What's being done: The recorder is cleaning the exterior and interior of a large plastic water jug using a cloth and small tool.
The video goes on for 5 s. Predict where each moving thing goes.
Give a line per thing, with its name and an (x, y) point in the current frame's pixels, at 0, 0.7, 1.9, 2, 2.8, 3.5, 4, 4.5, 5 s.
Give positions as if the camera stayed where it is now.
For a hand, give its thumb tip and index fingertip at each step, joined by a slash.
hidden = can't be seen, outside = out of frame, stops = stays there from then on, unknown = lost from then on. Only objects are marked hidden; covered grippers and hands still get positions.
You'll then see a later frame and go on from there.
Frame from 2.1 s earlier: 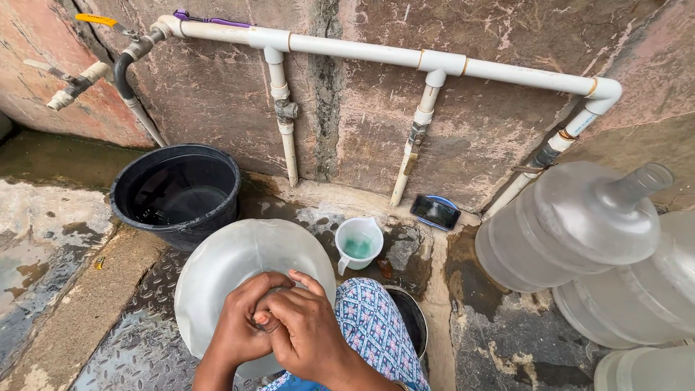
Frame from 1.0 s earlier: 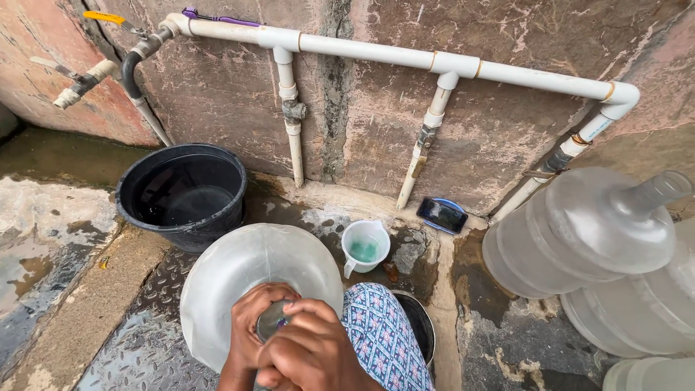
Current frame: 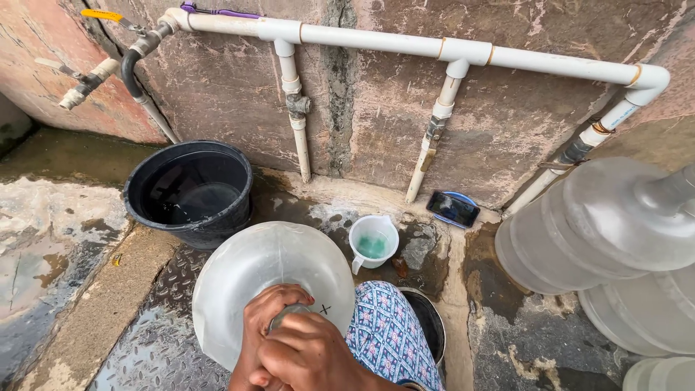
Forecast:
left hand: (285, 356)/(304, 306) (284, 337)/(301, 298) (313, 326)/(305, 297) (310, 331)/(305, 296) (315, 328)/(300, 299) (311, 321)/(306, 298) (310, 329)/(298, 297) (298, 339)/(297, 301) (308, 333)/(300, 304)
right hand: (252, 377)/(285, 369) (254, 360)/(282, 357) outside/(301, 378) (256, 379)/(289, 368) outside/(311, 375) (273, 386)/(294, 375) outside/(304, 383) (269, 373)/(279, 361) (277, 378)/(285, 368)

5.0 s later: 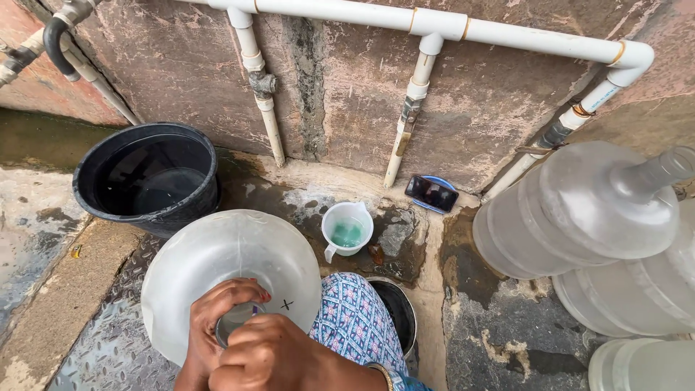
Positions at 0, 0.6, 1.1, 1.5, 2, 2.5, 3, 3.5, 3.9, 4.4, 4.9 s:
large translucent water jug marked with an X: (231, 291) (226, 292) (219, 292) (220, 296) (220, 297) (216, 301) (219, 300) (227, 302) (230, 298) (216, 301) (208, 300)
teal and purple toothbrush: (256, 311) (257, 336) (246, 343) (235, 350) (239, 356) (227, 358) hidden hidden hidden hidden hidden
left hand: (267, 334)/(259, 303) (261, 348)/(254, 311) (230, 363)/(245, 308) (264, 341)/(249, 309) (258, 339)/(254, 307) (231, 360)/(246, 312) (245, 352)/(248, 315) (244, 369)/(256, 311) (235, 344)/(264, 308) (183, 381)/(251, 309) (222, 370)/(234, 309)
right hand: (225, 388)/(237, 376) outside/(259, 390) (217, 375)/(216, 353) outside/(236, 382) (228, 389)/(245, 383) (212, 369)/(231, 357) (212, 376)/(230, 364) (208, 386)/(234, 377) (206, 382)/(232, 372) outside/(210, 383) outside

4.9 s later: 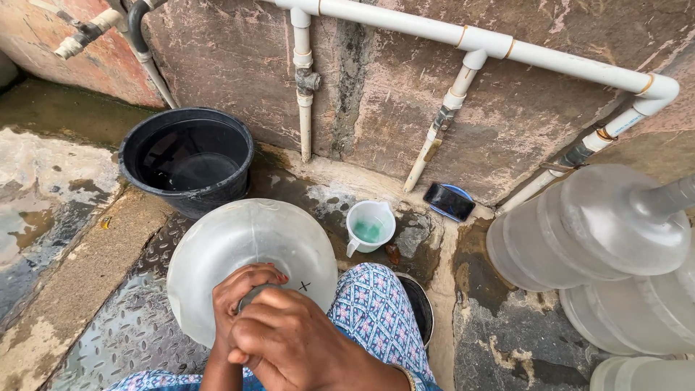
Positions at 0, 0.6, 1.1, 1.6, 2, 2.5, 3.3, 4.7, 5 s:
large translucent water jug marked with an X: (252, 274) (253, 274) (259, 274) (264, 270) (265, 274) (268, 267) (273, 266) (260, 279) (258, 279)
teal and purple toothbrush: hidden (262, 305) (275, 319) hidden hidden hidden hidden (276, 313) (272, 323)
left hand: (262, 340)/(274, 285) (299, 315)/(289, 281) (310, 309)/(302, 278) (296, 314)/(298, 276) (291, 308)/(281, 259) (300, 289)/(277, 250) (310, 298)/(302, 279) (300, 292)/(277, 270) (291, 300)/(268, 269)
right hand: (227, 364)/(257, 353) (260, 351)/(277, 345) outside/(283, 380) (265, 356)/(280, 348) (262, 333)/(276, 329) (259, 321)/(268, 314) (266, 313)/(264, 297) (273, 346)/(282, 343) (265, 370)/(280, 356)

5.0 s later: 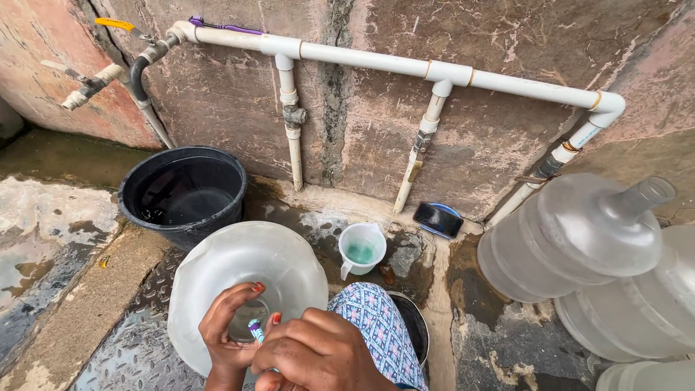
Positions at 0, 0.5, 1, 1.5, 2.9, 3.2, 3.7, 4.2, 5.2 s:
large translucent water jug marked with an X: (248, 299) (247, 302) (253, 301) (270, 294) (268, 289) (270, 290) (260, 298) stops
teal and purple toothbrush: (257, 331) hidden hidden hidden (289, 303) (289, 306) (290, 312) (290, 318) hidden
left hand: (277, 315)/(257, 291) (232, 360)/(257, 295) (279, 309)/(258, 286) (294, 302)/(289, 280) (300, 313)/(294, 282) (294, 301)/(285, 273) (309, 312)/(310, 277) (312, 312)/(295, 288) (284, 344)/(285, 289)
right hand: (251, 374)/(265, 362) (234, 365)/(247, 354) (245, 345)/(251, 339) (268, 322)/(274, 319) (274, 354)/(291, 347) (264, 331)/(276, 328) (277, 305)/(283, 305) (294, 333)/(299, 335) (265, 349)/(282, 344)

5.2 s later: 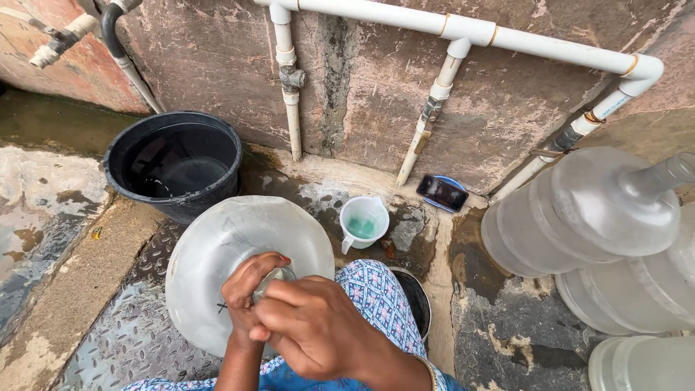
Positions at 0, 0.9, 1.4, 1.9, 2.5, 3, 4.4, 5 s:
large translucent water jug marked with an X: (250, 275) (246, 275) (249, 274) (236, 269) (246, 270) (199, 275) (165, 261) (171, 267)
teal and purple toothbrush: hidden hidden hidden hidden hidden (427, 257) (303, 275) (303, 275)
blue scrubbing cloth: hidden hidden hidden hidden hidden (244, 347) (287, 340) (286, 295)
left hand: (279, 326)/(280, 264) (283, 288)/(273, 256) (283, 282)/(278, 260) (287, 289)/(273, 260) (289, 277)/(281, 261) (227, 279)/(216, 258) (184, 253)/(163, 234) (172, 251)/(153, 233)
right hand: (258, 332)/(276, 326) (248, 334)/(269, 324) (227, 353)/(264, 338) (251, 378)/(291, 332) (215, 358)/(255, 318) (482, 239)/(454, 260) (273, 315)/(275, 298) (283, 286)/(285, 279)

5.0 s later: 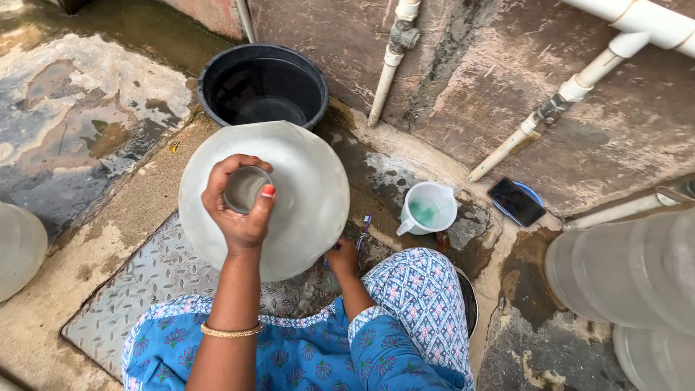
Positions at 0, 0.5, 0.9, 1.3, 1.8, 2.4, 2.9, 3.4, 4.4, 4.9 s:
large translucent water jug marked with an X: (264, 201) (286, 222) (279, 222) (273, 207) (276, 201) (267, 222) (262, 224) (280, 232) (303, 225) (286, 214)
blue scrubbing cloth: (330, 256) (358, 203) (333, 211) (301, 248) (283, 191) (317, 176) (318, 229) (338, 219) (287, 139) (348, 200)
left hand: (270, 186)/(255, 162) (290, 210)/(279, 193) (305, 206)/(295, 189) (289, 187)/(271, 167) (276, 172)/(261, 149) (266, 182)/(252, 174) (244, 188)/(235, 181) (235, 198)/(214, 195) (273, 169)/(263, 168) (238, 160)/(232, 159)
right hand: (327, 246)/(330, 240) (349, 208)/(351, 190) (317, 228)/(319, 207) (293, 271)/(292, 235) (278, 209)/(288, 166) (330, 181)/(340, 151) (310, 240)/(337, 205) (311, 237)/(338, 198) (264, 243)/(261, 157) (325, 231)/(349, 182)

